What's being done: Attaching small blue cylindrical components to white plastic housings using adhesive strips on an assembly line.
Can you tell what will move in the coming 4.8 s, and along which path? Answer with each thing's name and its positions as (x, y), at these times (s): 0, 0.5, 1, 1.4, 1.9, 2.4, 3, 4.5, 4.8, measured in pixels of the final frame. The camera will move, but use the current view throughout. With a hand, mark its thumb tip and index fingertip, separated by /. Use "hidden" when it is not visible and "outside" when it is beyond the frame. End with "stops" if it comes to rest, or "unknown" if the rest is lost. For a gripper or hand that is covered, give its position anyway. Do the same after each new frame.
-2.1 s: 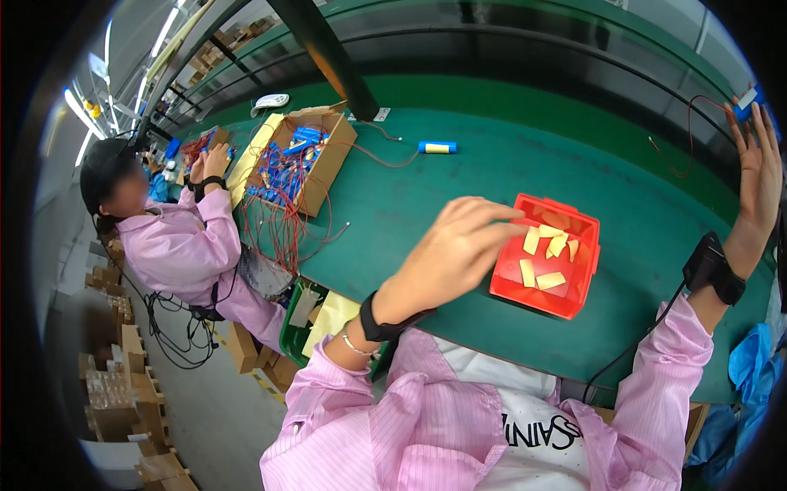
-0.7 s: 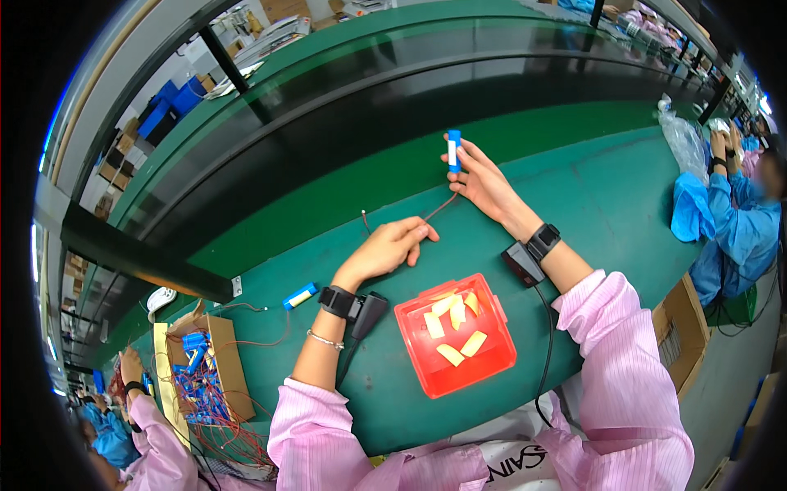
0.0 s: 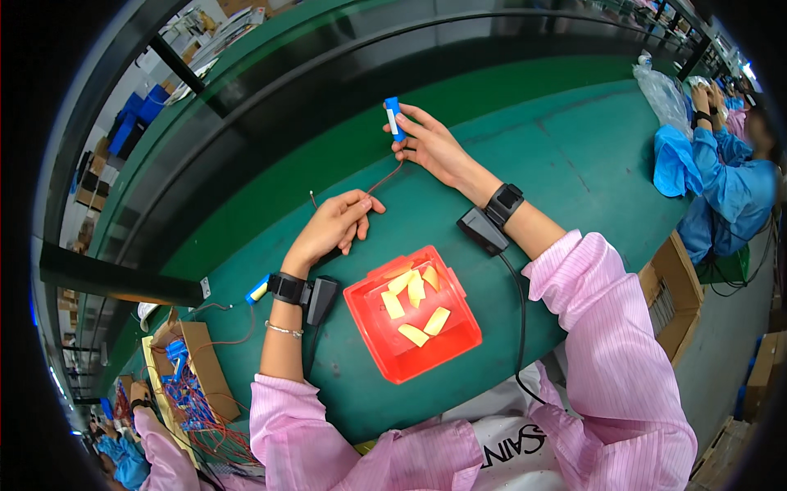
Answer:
blue cylindrical battery with wire: (395, 119) (392, 120) (398, 121) (391, 123) (388, 122) (397, 97) (393, 80) (326, 49) (327, 49)
white plastic housing: (146, 311) (146, 311) (146, 311) (146, 311) (146, 311) (146, 311) (219, 245) (299, 125) (295, 118)
left hand: (369, 197)/(379, 211) (367, 196)/(377, 212) (374, 196)/(382, 209) (369, 197)/(378, 210) (369, 196)/(380, 210) (183, 228)/(185, 213) (213, 258)/(209, 247) (278, 96)/(293, 56) (288, 84)/(278, 58)

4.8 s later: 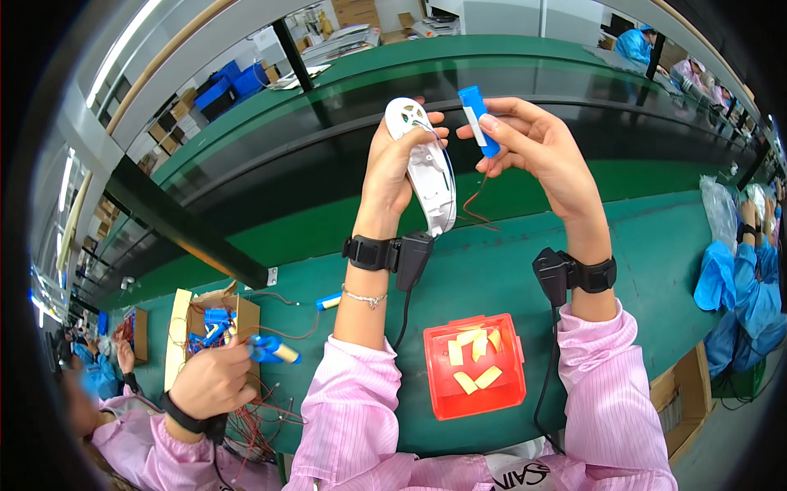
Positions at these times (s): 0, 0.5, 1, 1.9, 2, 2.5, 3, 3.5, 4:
blue cylindrical battery with wire: (478, 122) (425, 163) (417, 164) (423, 170) (425, 164) (419, 151) (426, 165) (440, 196) (440, 196)
white plastic housing: (424, 166) (419, 155) (415, 156) (429, 160) (427, 158) (408, 152) (396, 175) (436, 205) (436, 205)
left hand: (430, 134)/(421, 103) (391, 108)/(403, 92) (363, 99)/(400, 96) (352, 93)/(411, 98) (368, 92)/(417, 97) (391, 149)/(399, 149) (399, 156)/(383, 153) (342, 279)/(337, 267) (338, 378)/(334, 370)
right hand: (488, 121)/(475, 110) (430, 173)/(432, 158) (426, 177)/(432, 166) (435, 163)/(429, 186) (441, 157)/(438, 179) (513, 122)/(518, 110) (548, 143)/(551, 127) (572, 149)/(571, 126) (555, 156)/(554, 130)

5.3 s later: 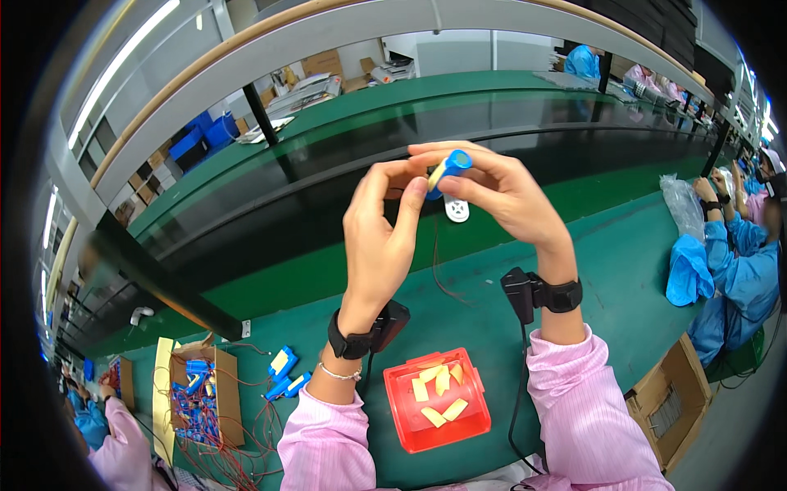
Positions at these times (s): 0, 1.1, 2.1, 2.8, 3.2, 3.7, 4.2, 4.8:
blue cylindrical battery with wire: (446, 173) (441, 195) (442, 204) (444, 205) (444, 206) (449, 205) (437, 214) (426, 213)
left hand: (420, 180)/(419, 169) (423, 202)/(418, 195) (420, 196)/(420, 188) (423, 197)/(423, 193) (422, 197)/(424, 193) (427, 200)/(429, 195) (418, 209)/(418, 205) (411, 209)/(411, 210)
right hand: (443, 180)/(423, 154) (437, 212)/(428, 191) (435, 217)/(420, 199) (438, 214)/(426, 208) (437, 215)/(426, 210) (442, 218)/(430, 209) (435, 225)/(425, 212) (426, 233)/(413, 202)

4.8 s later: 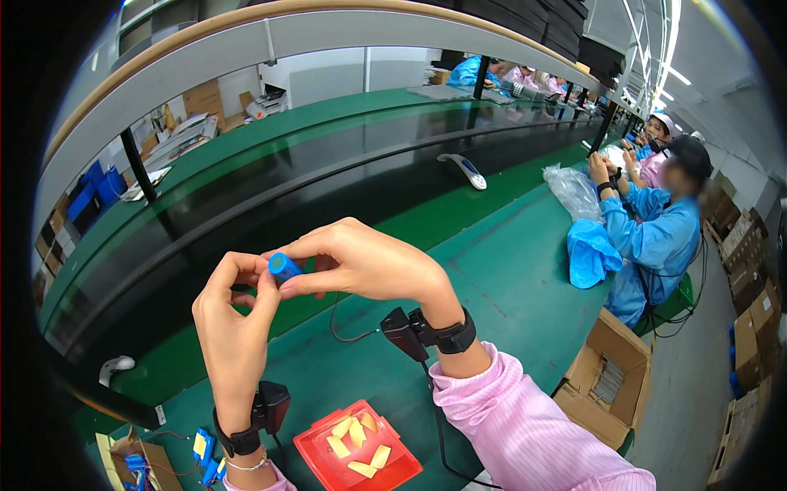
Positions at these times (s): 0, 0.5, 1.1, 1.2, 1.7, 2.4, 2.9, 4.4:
blue cylindrical battery with wire: (287, 270) (273, 261) (269, 262) (265, 260) (266, 253) (269, 246) (294, 205) (318, 182)
yellow adhesive backing strip: hidden (264, 272) (258, 274) (258, 273) (265, 267) (263, 261) (271, 307) (356, 453)
left hand: (267, 271)/(268, 272) (248, 261)/(265, 268) (236, 263)/(260, 266) (232, 264)/(256, 267) (236, 263)/(260, 264) (241, 255)/(251, 254) (259, 292)/(254, 289) (307, 327)/(309, 321)
right hand: (285, 298)/(269, 261) (284, 283)/(281, 251) (292, 284)/(282, 255) (290, 285)/(281, 258) (298, 274)/(281, 261) (297, 268)/(282, 258) (317, 225)/(304, 218) (336, 202)/(326, 196)

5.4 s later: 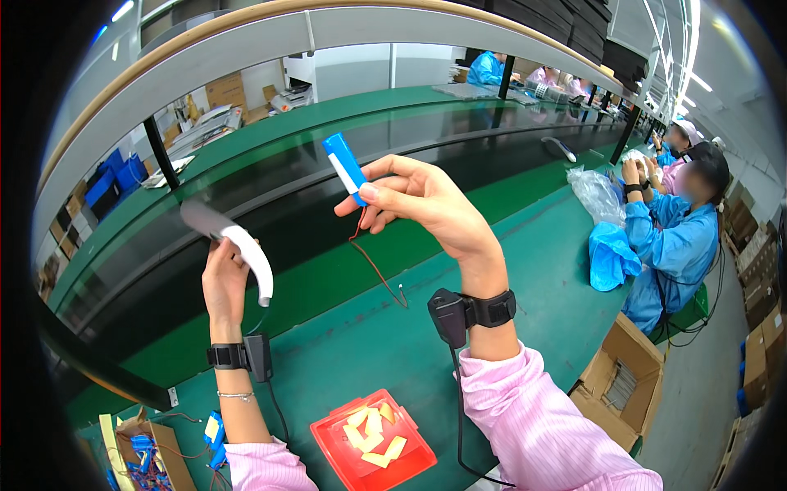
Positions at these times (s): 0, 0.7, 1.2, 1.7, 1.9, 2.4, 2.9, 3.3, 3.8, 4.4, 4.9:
blue cylindrical battery with wire: (348, 169) (255, 241) (246, 250) (249, 257) (258, 257) (257, 252) (250, 255) (254, 258) (262, 252) (257, 250) (270, 255)
left hand: (220, 237)/(233, 228) (237, 234)/(240, 212) (218, 233)/(238, 215) (193, 234)/(225, 208) (191, 236)/(220, 206) (194, 235)/(226, 199) (202, 238)/(236, 201) (202, 243)/(233, 200) (205, 240)/(234, 189) (210, 242)/(234, 190) (216, 239)/(242, 186)
right hand: (366, 189)/(356, 182) (273, 264)/(271, 259) (261, 277)/(261, 266) (264, 280)/(267, 262) (272, 277)/(278, 265) (274, 273)/(277, 254) (271, 271)/(266, 251) (265, 282)/(265, 244) (269, 279)/(262, 236) (276, 278)/(266, 235) (288, 284)/(279, 241)

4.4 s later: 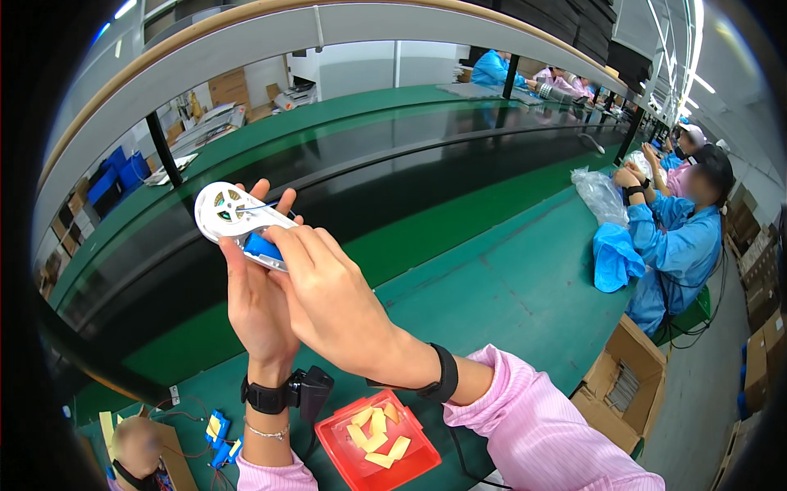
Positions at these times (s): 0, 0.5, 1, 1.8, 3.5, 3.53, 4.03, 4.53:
blue cylindrical battery with wire: (266, 248) (279, 253) (295, 257) (260, 241) (292, 273) stops
white plastic housing: (250, 225) (259, 229) (274, 242) (250, 240) (284, 273) stops
blue cylindrical battery with wire: (235, 450) (235, 450) (235, 450) (235, 450) (235, 450) (235, 450) (235, 450) (212, 403)
left hand: (217, 240)/(242, 188) (225, 236)/(250, 184) (233, 225)/(255, 200) (224, 243)/(228, 251) (192, 376)/(188, 374) (194, 394)/(190, 390) (232, 448)/(219, 442) (226, 401)/(203, 396)
right hand: (284, 276)/(275, 234) (296, 282)/(287, 239) (314, 277)/(301, 240) (339, 239)/(334, 204) (405, 189)/(407, 173) (406, 185)/(409, 170) (410, 178)/(413, 164) (357, 224)/(355, 208)

